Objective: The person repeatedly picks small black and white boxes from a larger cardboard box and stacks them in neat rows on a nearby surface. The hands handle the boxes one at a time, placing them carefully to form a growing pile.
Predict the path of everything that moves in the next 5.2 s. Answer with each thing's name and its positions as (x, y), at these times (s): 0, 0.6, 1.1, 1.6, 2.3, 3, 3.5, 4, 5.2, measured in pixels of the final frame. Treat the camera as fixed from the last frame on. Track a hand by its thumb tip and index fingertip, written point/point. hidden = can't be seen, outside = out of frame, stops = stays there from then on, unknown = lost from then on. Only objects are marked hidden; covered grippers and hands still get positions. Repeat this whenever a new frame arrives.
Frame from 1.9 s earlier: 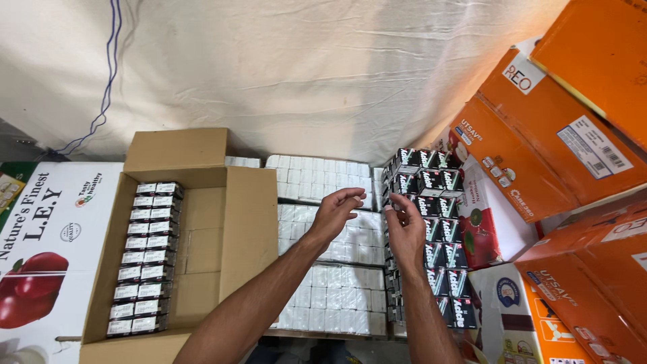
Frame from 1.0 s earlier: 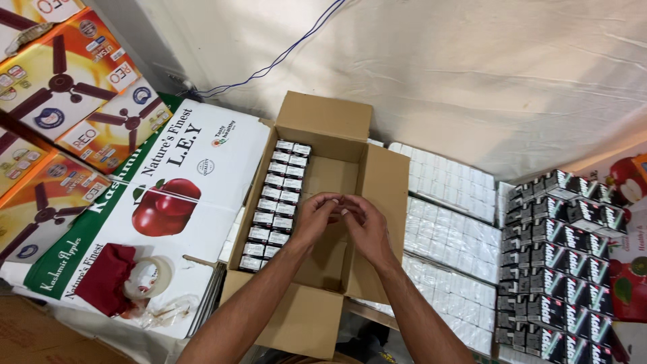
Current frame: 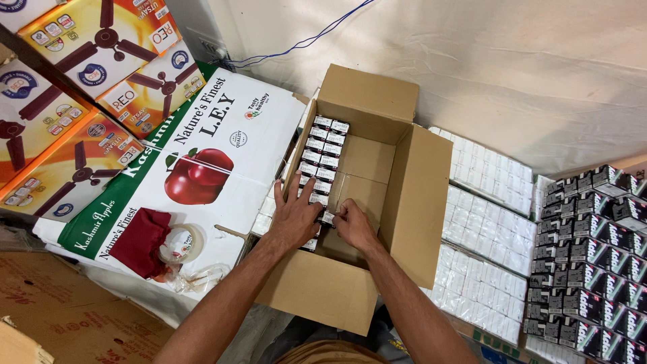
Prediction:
small black and white box: (329, 216) (358, 210) (478, 220) (571, 252) (625, 210) (608, 205) stops
left hand: (317, 224)/(319, 210) (376, 226)/(371, 194) (488, 202)/(498, 212) (585, 229)/(567, 236) outside/(623, 193) outside/(606, 176) outside/(621, 179) (625, 203)/(608, 187) (325, 202)/(339, 190)
right hand: (335, 220)/(339, 216) (372, 207)/(373, 199) (485, 246)/(511, 209) (586, 278)/(609, 248) (628, 232)/outside (631, 232)/(637, 218) (630, 227)/(638, 213) (629, 229)/(640, 212) (357, 208)/(350, 197)

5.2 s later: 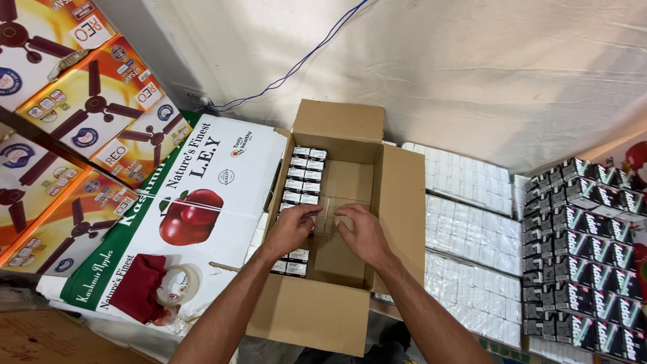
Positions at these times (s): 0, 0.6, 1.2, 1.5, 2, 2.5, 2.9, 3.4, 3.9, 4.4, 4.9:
small black and white box: hidden (307, 227) (310, 229) (317, 226) (366, 210) (469, 222) (565, 244) (633, 236) (633, 229) stops
left hand: (310, 221)/(323, 208) (295, 233)/(310, 217) (306, 238)/(312, 223) (309, 231)/(315, 217) (360, 210)/(356, 200) (465, 212)/(465, 206) (561, 224)/(557, 225) (627, 204)/(616, 220) (629, 204)/(616, 219) (624, 229)/(624, 232) (498, 220)/(500, 218)
right hand: (341, 222)/(334, 213) (315, 240)/(309, 218) (317, 240)/(313, 223) (315, 235)/(317, 219) (368, 220)/(375, 196) (480, 233)/(489, 212) (583, 258)/(603, 242) (634, 248)/outside (638, 254)/outside (641, 255)/outside (558, 238)/(561, 222)

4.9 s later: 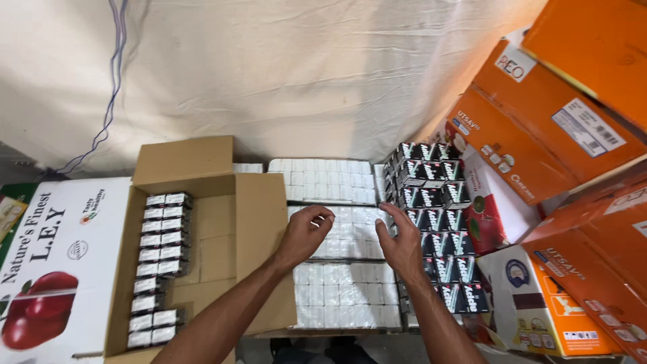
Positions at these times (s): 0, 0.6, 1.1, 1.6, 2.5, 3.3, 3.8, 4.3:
small black and white box: (167, 317) (167, 317) (167, 317) (169, 301) (212, 248) (381, 219) (435, 194) (434, 187)
left hand: (330, 219)/(333, 216) (210, 253)/(214, 251) (155, 300)/(162, 297) (158, 311)/(157, 310) (195, 264)/(193, 236) (374, 223)/(366, 214) (421, 176)/(420, 188) (418, 174)/(420, 182)
right hand: (380, 221)/(379, 206) (229, 255)/(225, 247) (163, 299)/(163, 293) (164, 306)/(162, 296) (208, 251)/(208, 229) (373, 240)/(396, 214) (433, 210)/(444, 201) (432, 214)/(435, 208)

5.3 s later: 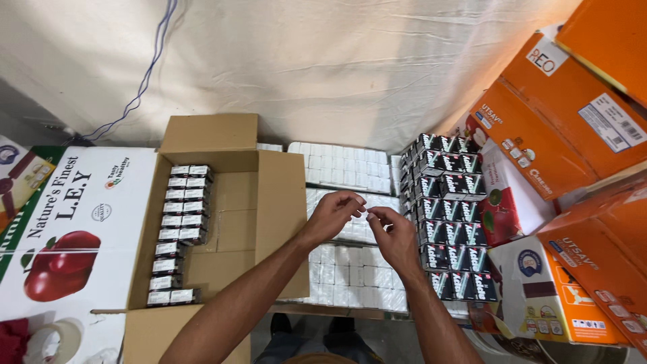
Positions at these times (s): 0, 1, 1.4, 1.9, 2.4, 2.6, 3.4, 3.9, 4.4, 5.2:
small black and white box: (183, 296) (183, 296) (183, 286) (192, 272) (224, 231) (257, 221) (401, 208) (434, 179) stops
left hand: (361, 201)/(366, 202) (179, 277)/(185, 273) (174, 286)/(183, 277) (177, 284)/(190, 255) (213, 235)/(214, 212) (249, 223)/(247, 202) (401, 203)/(391, 195) (426, 155)/(426, 172) (419, 158)/(426, 173) (340, 213)/(344, 213)
right hand: (369, 217)/(367, 210) (184, 282)/(182, 275) (167, 296)/(178, 283) (183, 280)/(189, 270) (221, 228)/(216, 212) (256, 216)/(252, 202) (394, 220)/(409, 198) (428, 189)/(441, 178) (428, 192)/(439, 181) (364, 228)/(362, 222)

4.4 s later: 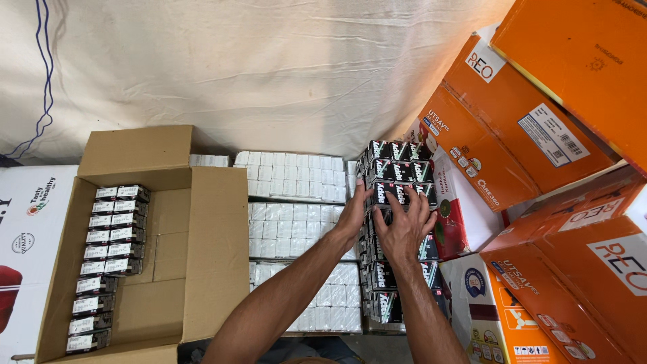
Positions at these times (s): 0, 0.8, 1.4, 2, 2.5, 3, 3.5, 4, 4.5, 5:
small black and white box: (119, 266) (119, 266) (119, 266) (120, 265) (135, 268) (157, 270) (136, 265) (192, 242) (282, 225) (404, 230)
left hand: (360, 178)/(374, 190) (278, 242)/(284, 241) (151, 304)/(158, 303) (61, 283)/(97, 282) (96, 269)/(145, 276) (150, 278)/(156, 276) (113, 271)/(118, 272) (164, 246)/(173, 243) (263, 232)/(262, 221) (389, 232)/(386, 223)
right hand: (377, 210)/(388, 197) (306, 256)/(305, 248) (168, 291)/(168, 286) (125, 287)/(126, 262) (116, 291)/(126, 284) (136, 292)/(140, 266) (116, 297)/(118, 259) (161, 277)/(174, 234) (260, 255)/(280, 224) (395, 248)/(418, 231)

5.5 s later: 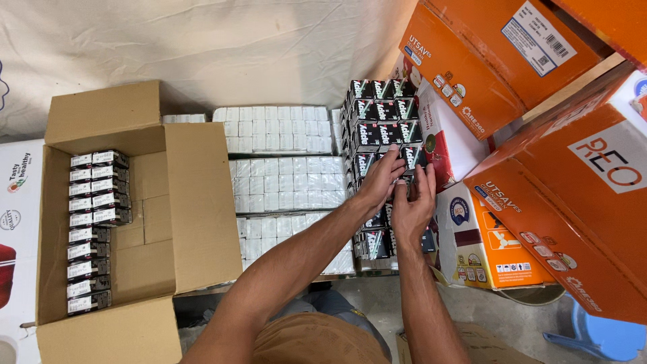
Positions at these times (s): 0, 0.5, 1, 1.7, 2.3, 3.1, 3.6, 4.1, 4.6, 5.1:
small black and white box: (107, 215) (107, 215) (107, 215) (107, 215) (107, 215) (128, 225) (102, 223) (176, 218) (314, 208) (382, 165)
left hand: (395, 143)/(397, 153) (401, 163)/(405, 157) (308, 188)/(315, 175) (129, 237)/(139, 233) (74, 228)/(107, 225) (111, 223)/(139, 220) (64, 210)/(101, 225) (161, 193)/(174, 221) (305, 198)/(312, 201) (366, 156)/(372, 160)
right hand: (403, 184)/(420, 165) (399, 182)/(405, 170) (314, 188)/(314, 183) (126, 259)/(122, 249) (107, 244)/(112, 217) (109, 241)/(120, 223) (94, 249)/(96, 210) (155, 251)/(168, 197) (295, 231)/(314, 192) (372, 186)/(394, 154)

